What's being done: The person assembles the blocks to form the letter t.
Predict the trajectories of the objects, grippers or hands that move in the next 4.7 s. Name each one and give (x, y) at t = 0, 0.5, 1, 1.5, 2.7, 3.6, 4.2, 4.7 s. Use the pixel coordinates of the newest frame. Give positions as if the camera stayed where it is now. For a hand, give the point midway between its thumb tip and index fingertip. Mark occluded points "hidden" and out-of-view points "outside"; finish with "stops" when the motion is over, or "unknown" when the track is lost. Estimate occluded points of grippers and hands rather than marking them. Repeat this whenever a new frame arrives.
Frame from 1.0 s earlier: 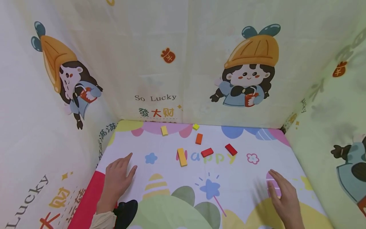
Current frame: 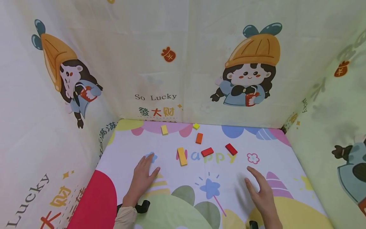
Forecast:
left hand: (155, 163) (166, 162) (173, 160) (176, 159) (182, 158) (182, 158) (183, 158) (189, 160)
right hand: (248, 176) (241, 173) (234, 170) (228, 168) (214, 159) (211, 152) (208, 152) (207, 151)

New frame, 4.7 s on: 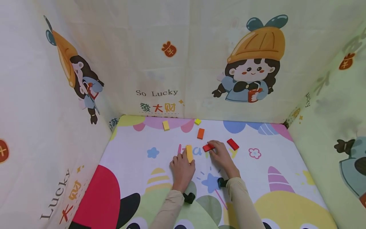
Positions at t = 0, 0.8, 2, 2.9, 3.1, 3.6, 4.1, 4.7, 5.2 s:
long yellow-orange block: (189, 153) (194, 156) (200, 157) stops
left hand: (189, 157) (194, 159) (200, 161) (200, 161) (201, 160) (202, 159) (202, 160) (198, 158) (182, 142)

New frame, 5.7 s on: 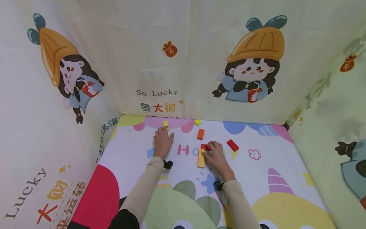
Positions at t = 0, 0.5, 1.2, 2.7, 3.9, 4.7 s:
short pale yellow block: (166, 125) (169, 127) (168, 129) (174, 134) (186, 141) (192, 144)
left hand: (169, 131) (170, 125) (167, 127) (174, 135) (187, 144) (193, 146)

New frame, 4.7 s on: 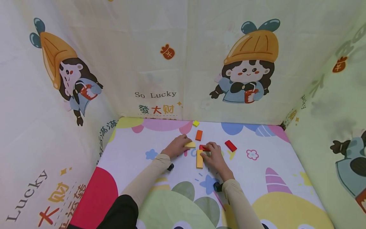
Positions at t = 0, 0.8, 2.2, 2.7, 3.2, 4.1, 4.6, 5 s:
left hand: (191, 147) (195, 149) (196, 149) (195, 150) (198, 157) (199, 160) stops

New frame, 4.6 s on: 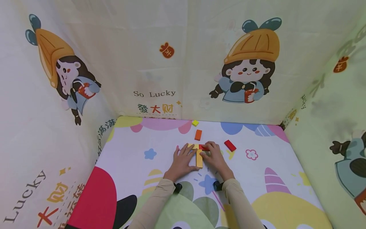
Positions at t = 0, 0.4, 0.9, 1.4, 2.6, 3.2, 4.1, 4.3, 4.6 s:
right hand: (201, 151) (201, 151) (204, 147) (202, 138) (196, 136) (197, 140) unknown

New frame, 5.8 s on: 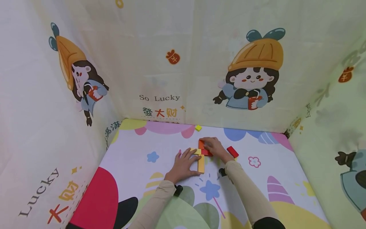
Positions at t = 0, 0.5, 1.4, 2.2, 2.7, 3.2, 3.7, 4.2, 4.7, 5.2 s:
left hand: (201, 166) (199, 154) (200, 153) (202, 156) stops
right hand: (201, 144) (202, 144) (202, 144) (203, 144) (204, 143) (201, 134) (199, 131) (198, 131) (200, 132) (204, 132)

